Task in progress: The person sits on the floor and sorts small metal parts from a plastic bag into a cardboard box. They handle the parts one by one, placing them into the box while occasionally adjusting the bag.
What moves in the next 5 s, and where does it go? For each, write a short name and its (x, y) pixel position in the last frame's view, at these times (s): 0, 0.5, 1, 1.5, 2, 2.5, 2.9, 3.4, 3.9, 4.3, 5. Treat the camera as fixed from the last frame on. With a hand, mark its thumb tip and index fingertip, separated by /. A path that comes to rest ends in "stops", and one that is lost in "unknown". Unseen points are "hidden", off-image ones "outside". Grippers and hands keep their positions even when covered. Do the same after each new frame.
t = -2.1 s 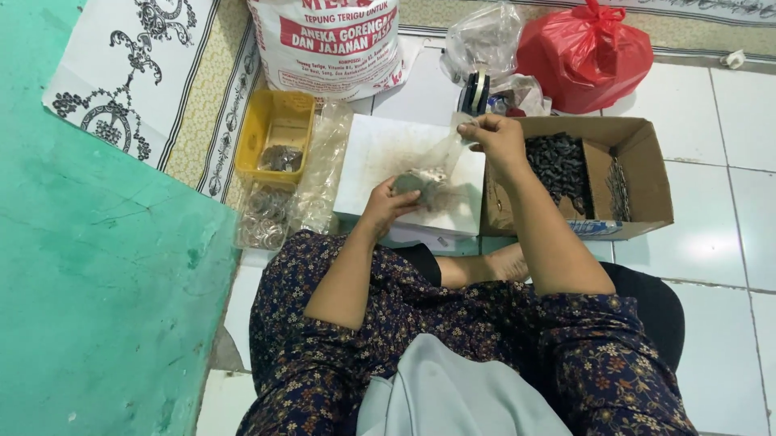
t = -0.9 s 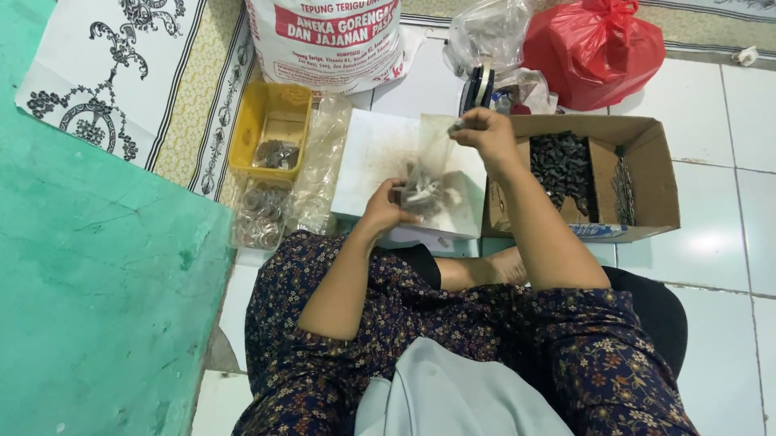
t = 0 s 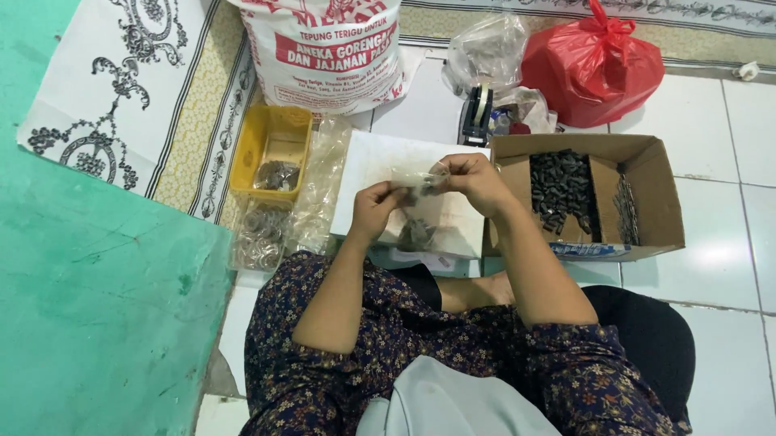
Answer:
clear plastic bag of metal parts: (417, 213) (430, 231) (441, 215) (430, 203) (421, 211) (422, 210) (420, 210) (415, 215) (414, 217) (413, 219) (419, 233)
left hand: (408, 190)/(411, 188) (418, 199)/(420, 210) (443, 249)/(426, 223) (438, 235)/(409, 201) (423, 181)/(408, 161) (421, 180)/(404, 153) (418, 179)/(403, 155) (414, 178)/(411, 164) (403, 183)/(412, 174) (410, 190)/(402, 171) (404, 211)/(399, 208)
right hand: (432, 186)/(428, 174) (444, 209)/(441, 195) (450, 164)/(452, 154) (447, 158)/(448, 150) (441, 158)/(447, 146) (428, 134)/(434, 117) (437, 113)/(451, 98) (435, 177)/(436, 168) (427, 185)/(432, 166) (427, 194)/(432, 166) (428, 210)/(431, 210)

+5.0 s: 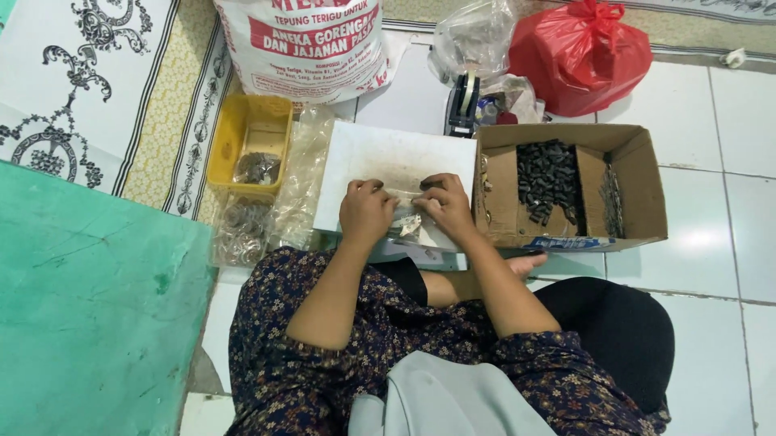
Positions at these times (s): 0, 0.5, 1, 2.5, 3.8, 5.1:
right hand: (417, 200)/(420, 200) (432, 167)/(435, 168) (466, 118)/(485, 120) (469, 135)/(481, 131) (402, 206)/(408, 203) (407, 216)/(431, 203)

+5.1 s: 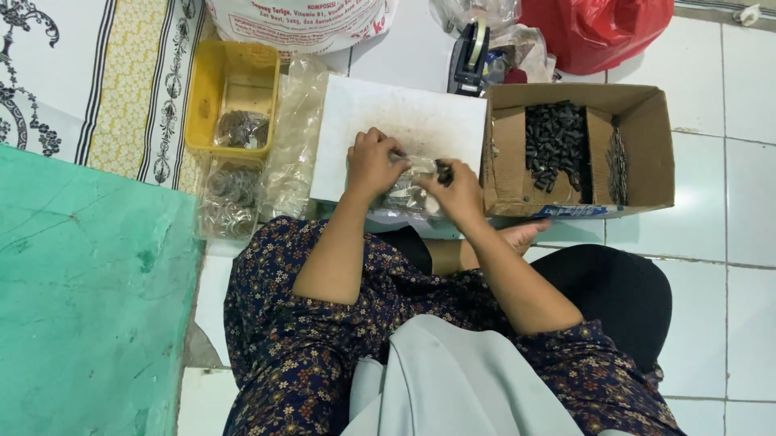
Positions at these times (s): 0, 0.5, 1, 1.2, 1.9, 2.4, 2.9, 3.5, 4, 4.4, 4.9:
clear plastic bag of metal parts: (409, 190) (414, 164) (402, 168) (409, 165) (417, 172) (418, 170) (394, 162) (247, 98) (244, 90) (253, 95) (250, 110)
left hand: (407, 164)/(399, 155) (406, 147)/(402, 140) (374, 176)/(374, 153) (401, 193)/(407, 163) (407, 174)/(388, 152) (415, 180)/(402, 171) (395, 169)/(366, 145) (247, 100)/(213, 104) (234, 92)/(218, 71) (255, 105)/(242, 85) (372, 92)/(370, 69)
right hand: (413, 183)/(438, 168) (420, 173)/(434, 155) (424, 172)/(428, 141) (413, 187)/(410, 164) (432, 174)/(449, 156) (419, 177)/(436, 159) (412, 165)/(425, 172) (262, 103)/(271, 99) (263, 87)/(258, 83) (259, 100)/(250, 99) (513, 131)/(511, 116)

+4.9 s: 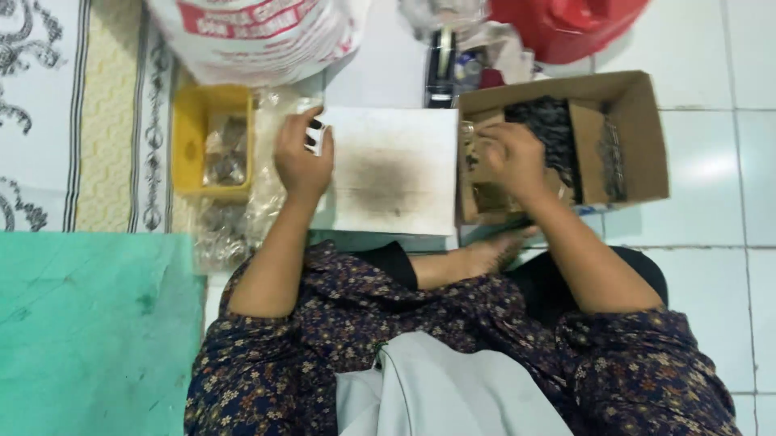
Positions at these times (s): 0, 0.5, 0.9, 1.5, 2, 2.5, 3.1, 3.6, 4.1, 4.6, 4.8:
bunch of flat metal plates: hidden hidden hidden hidden hidden (602, 149) (589, 158) (457, 203) (395, 215) (403, 211) (402, 204)
left hand: (331, 129)/(324, 109) (571, 168)/(577, 154) (577, 176)/(605, 156) (573, 166)/(580, 164) (581, 160)/(581, 165) (601, 154)/(592, 134) (611, 144)/(593, 143) (462, 194)/(451, 185) (395, 205)/(382, 196) (399, 204)/(382, 188) (398, 199)/(378, 183)
right hand: (485, 144)/(481, 130) (615, 168)/(620, 166) (598, 171)/(592, 173) (601, 170)/(595, 174) (607, 167)/(601, 172) (616, 165)/(612, 167) (589, 154)/(590, 147) (462, 201)/(459, 187) (403, 218)/(403, 192) (410, 209)/(414, 184) (412, 200)/(421, 165)

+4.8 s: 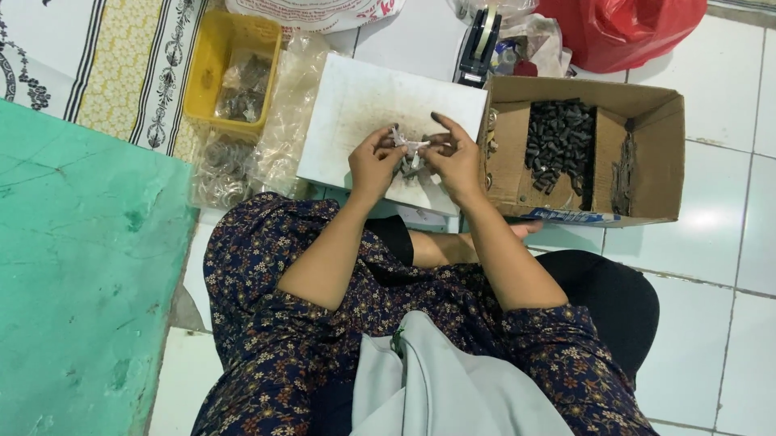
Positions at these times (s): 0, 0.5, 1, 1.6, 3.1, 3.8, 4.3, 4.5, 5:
bunch of flat metal plates: (410, 153) (402, 139) (399, 144) stops
bunch of flat metal plates: hidden hidden hidden hidden hidden (630, 158) (627, 150) (628, 151) (603, 135)
left hand: (407, 146)/(390, 127) (413, 153)/(406, 148) (423, 155)/(421, 147) (536, 182)/(545, 175) (598, 173)/(616, 160) (621, 154)/(604, 157) (642, 140)/(622, 136) (639, 147)/(625, 141) (623, 137)/(600, 125)
right hand: (421, 149)/(437, 115) (414, 145)/(425, 116) (473, 126)/(477, 118) (645, 177)/(646, 171) (613, 179)/(612, 181) (640, 165)/(650, 161) (633, 158)/(639, 158) (635, 168)/(647, 163) (598, 151)/(616, 139)

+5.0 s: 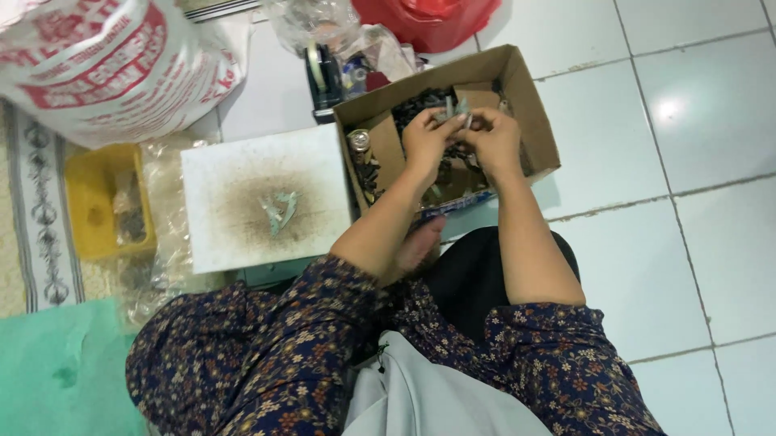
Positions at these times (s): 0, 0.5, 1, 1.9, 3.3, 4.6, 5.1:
bunch of flat metal plates: (456, 115) (318, 216) (271, 202) (266, 198) stops
bunch of flat metal plates: hidden hidden hidden hidden (491, 107) (416, 139) (311, 198)
left hand: (463, 114)/(448, 108) (312, 220)/(304, 203) (257, 213)/(242, 185) (299, 164)/(297, 151) (470, 142)/(480, 120) (416, 144)/(402, 131) (306, 207)/(296, 196)
right hand: (457, 132)/(469, 113) (324, 215)/(327, 200) (287, 194)/(291, 194) (510, 107)/(516, 97) (492, 137)/(493, 138) (408, 138)/(416, 122) (309, 196)/(316, 179)

